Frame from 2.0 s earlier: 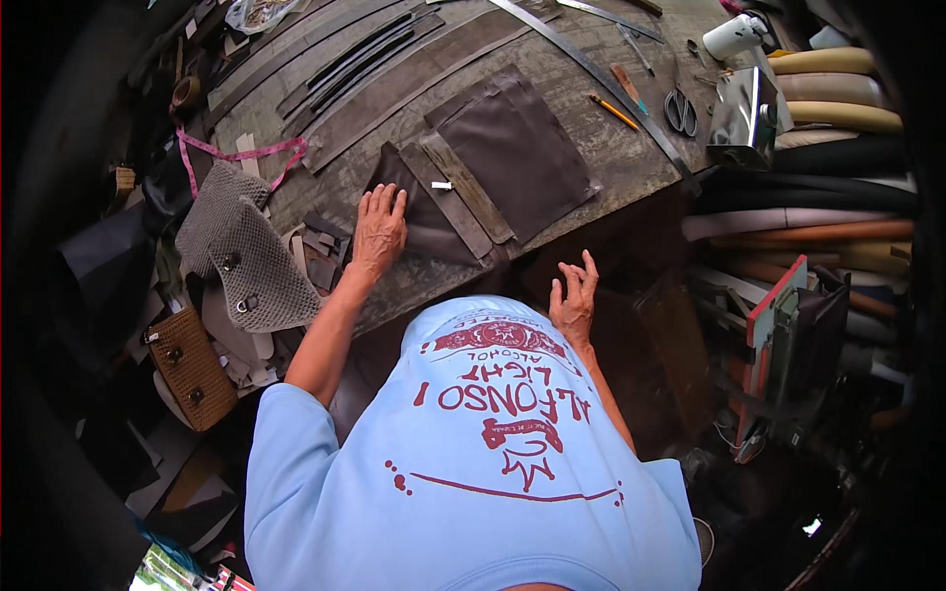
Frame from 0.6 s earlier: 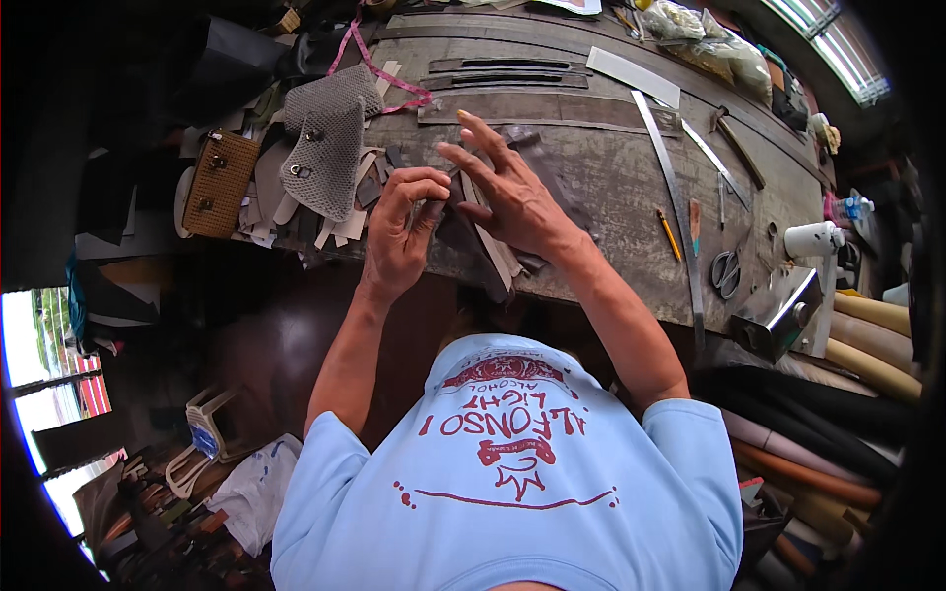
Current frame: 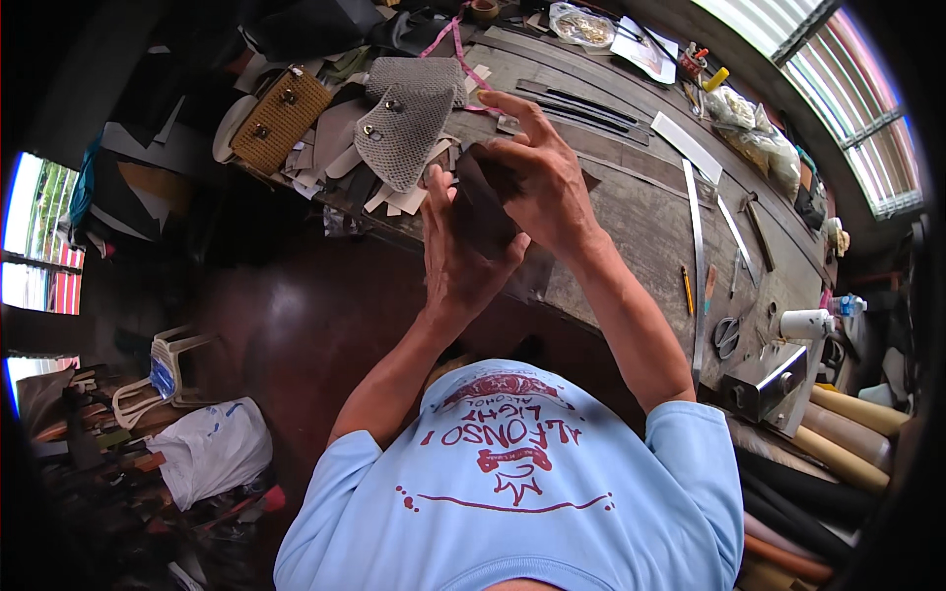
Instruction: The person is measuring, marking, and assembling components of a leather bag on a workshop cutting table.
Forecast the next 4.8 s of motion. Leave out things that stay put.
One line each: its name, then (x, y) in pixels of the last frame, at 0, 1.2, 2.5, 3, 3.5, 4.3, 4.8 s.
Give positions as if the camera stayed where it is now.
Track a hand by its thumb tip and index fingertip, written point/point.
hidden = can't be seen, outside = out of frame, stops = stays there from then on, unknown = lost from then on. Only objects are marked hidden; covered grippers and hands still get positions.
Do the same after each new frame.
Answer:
dark brown zippered bag panel: (495, 207) (449, 195) (378, 268) (405, 266) (547, 252) (562, 224) (561, 240)
left hand: (509, 228)/(440, 164) (364, 164)/(366, 152) (352, 249)/(352, 236) (369, 248)/(370, 192) (458, 190)/(466, 182) (544, 234)/(556, 209) (560, 260)/(572, 238)
right hand: (491, 180)/(471, 157) (552, 113)/(534, 78) (389, 263)/(374, 238) (444, 237)/(412, 212) (666, 277)/(676, 271) (634, 286)/(667, 269) (633, 324)/(663, 306)

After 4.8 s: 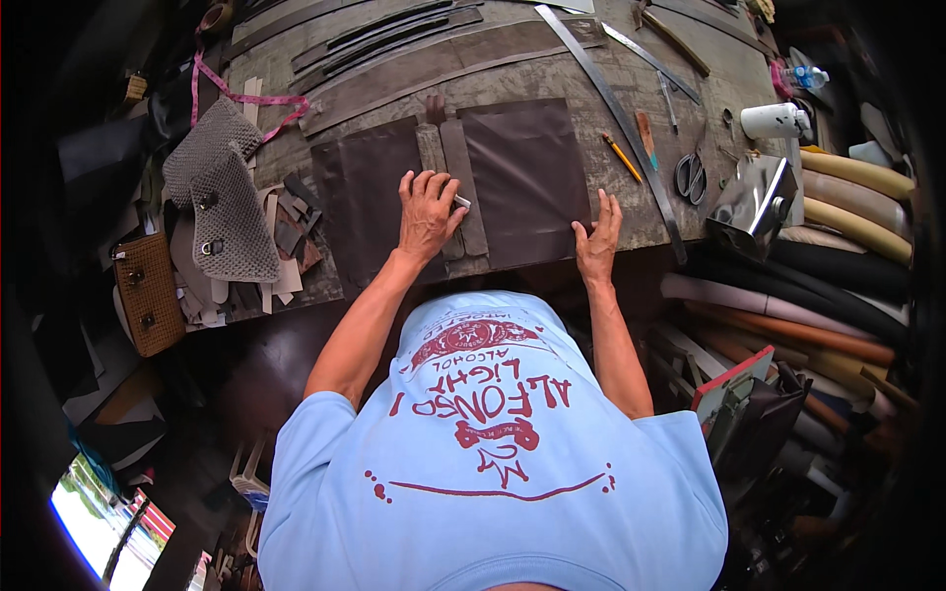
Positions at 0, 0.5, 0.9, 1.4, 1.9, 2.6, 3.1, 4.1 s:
left hand: (464, 211)/(460, 184) (459, 197)/(454, 187) (454, 196)/(448, 187) (450, 189)/(444, 166) (443, 196)/(439, 172) (438, 190)/(442, 185) (438, 187)/(439, 168) (482, 239)/(487, 220)
right hand: (581, 222)/(604, 189) (590, 224)/(590, 187) (466, 217)/(470, 170) (462, 218)/(471, 165) (465, 219)/(469, 173) (456, 208)/(469, 167) (476, 212)/(493, 175) (582, 257)/(610, 228)

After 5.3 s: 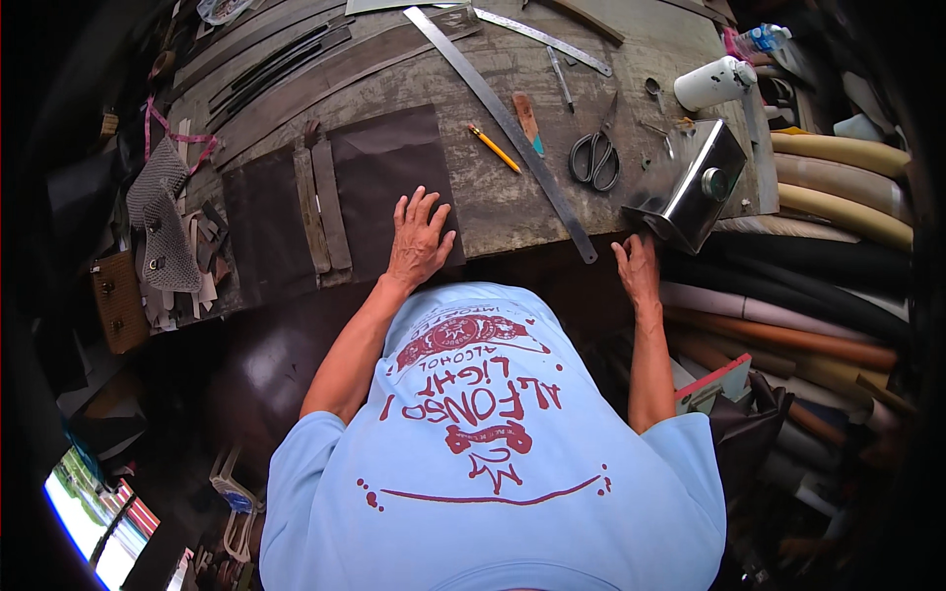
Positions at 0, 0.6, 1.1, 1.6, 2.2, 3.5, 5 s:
left hand: (452, 235)/(449, 208) (405, 140)/(417, 105) (409, 136)/(415, 87) (412, 148)/(414, 93) (417, 152)/(417, 96) (395, 147)/(391, 101) (428, 196)/(424, 155)
right hand: (616, 244)/(630, 247) (481, 178)/(477, 159) (449, 136)/(436, 124) (470, 182)/(440, 166) (478, 226)/(457, 218) (617, 246)/(631, 248) (488, 270)/(470, 256)

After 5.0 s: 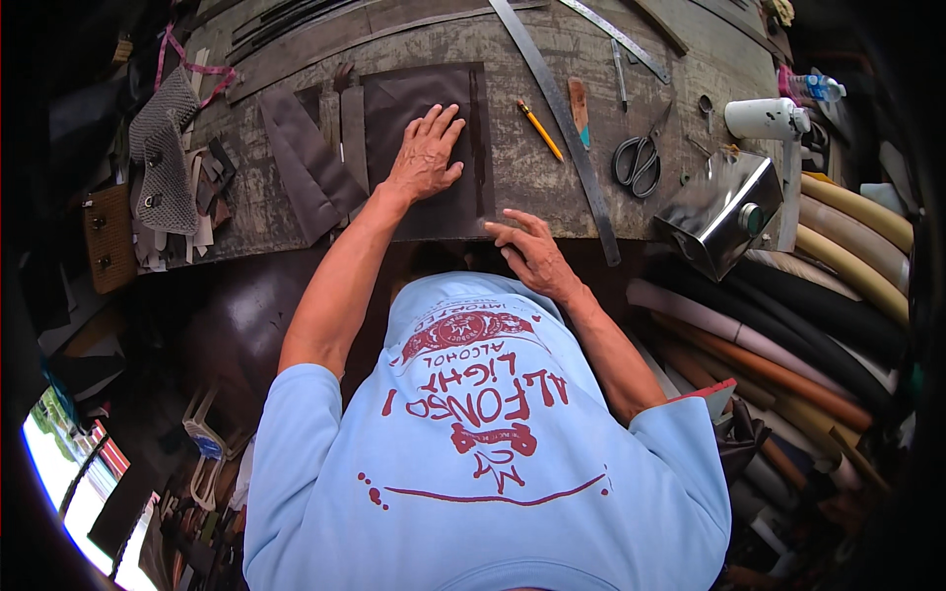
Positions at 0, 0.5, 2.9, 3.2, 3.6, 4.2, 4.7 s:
right hand: (511, 253)/(495, 235) (508, 201)/(491, 188) (640, 250)/(651, 249) (652, 244)/(658, 245) (580, 260)/(581, 257) (454, 253)/(479, 228) (447, 249)/(472, 220)

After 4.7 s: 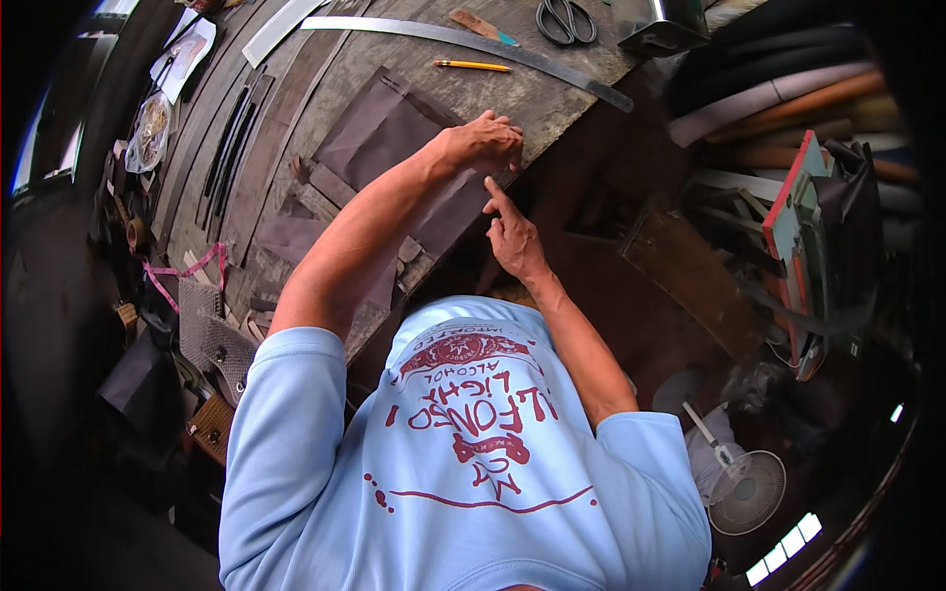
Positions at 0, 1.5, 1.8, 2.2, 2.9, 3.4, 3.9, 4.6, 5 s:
left hand: (502, 169)/(515, 173) (508, 167)/(516, 173) (509, 168)/(517, 174) (511, 166)/(514, 169) (505, 169)/(506, 167) (520, 168)/(513, 167) (522, 175)/(528, 168) (373, 253)/(374, 225) (385, 243)/(390, 227)
right hand: (498, 221)/(494, 180) (453, 275)/(454, 273) (453, 279)/(452, 278) (452, 281)/(450, 278) (448, 278)/(447, 275) (466, 294)/(456, 280) (643, 119)/(646, 106) (647, 80)/(655, 76) (547, 145)/(538, 122)

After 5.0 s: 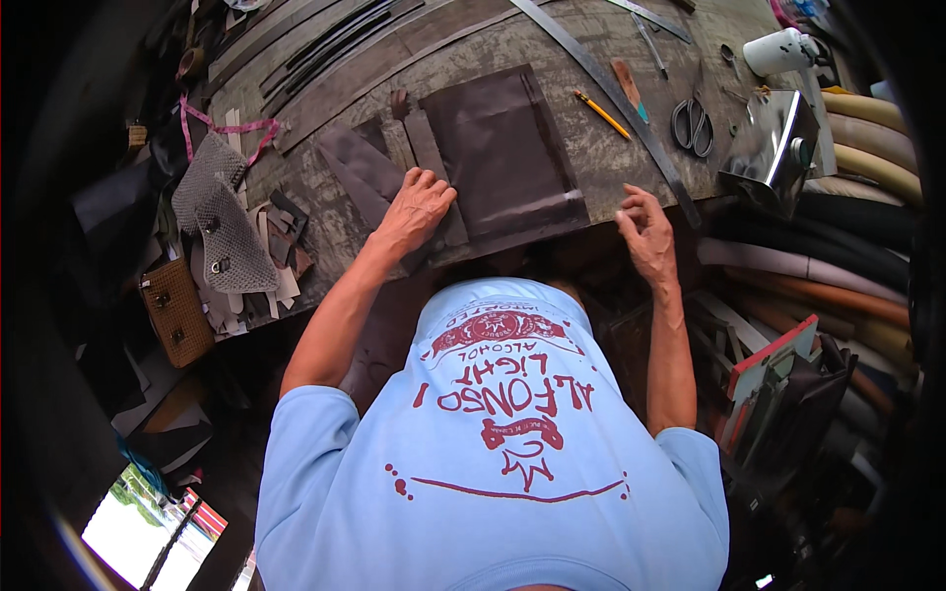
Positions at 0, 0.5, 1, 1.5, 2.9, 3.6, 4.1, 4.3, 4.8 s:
left hand: (435, 210)/(447, 200) (407, 242)/(413, 227) (348, 283)/(349, 273) (327, 296)/(325, 290) (427, 163)/(421, 131) (434, 159)/(426, 129) (403, 157)/(398, 140) (392, 185)/(388, 168) (427, 226)/(423, 203)
right hand: (622, 216)/(626, 193) (458, 206)/(442, 166) (462, 209)/(444, 173) (468, 209)/(445, 179) (471, 173)/(443, 152) (501, 230)/(485, 222) (722, 214)/(732, 209) (713, 197)/(724, 198) (718, 213)/(728, 212)

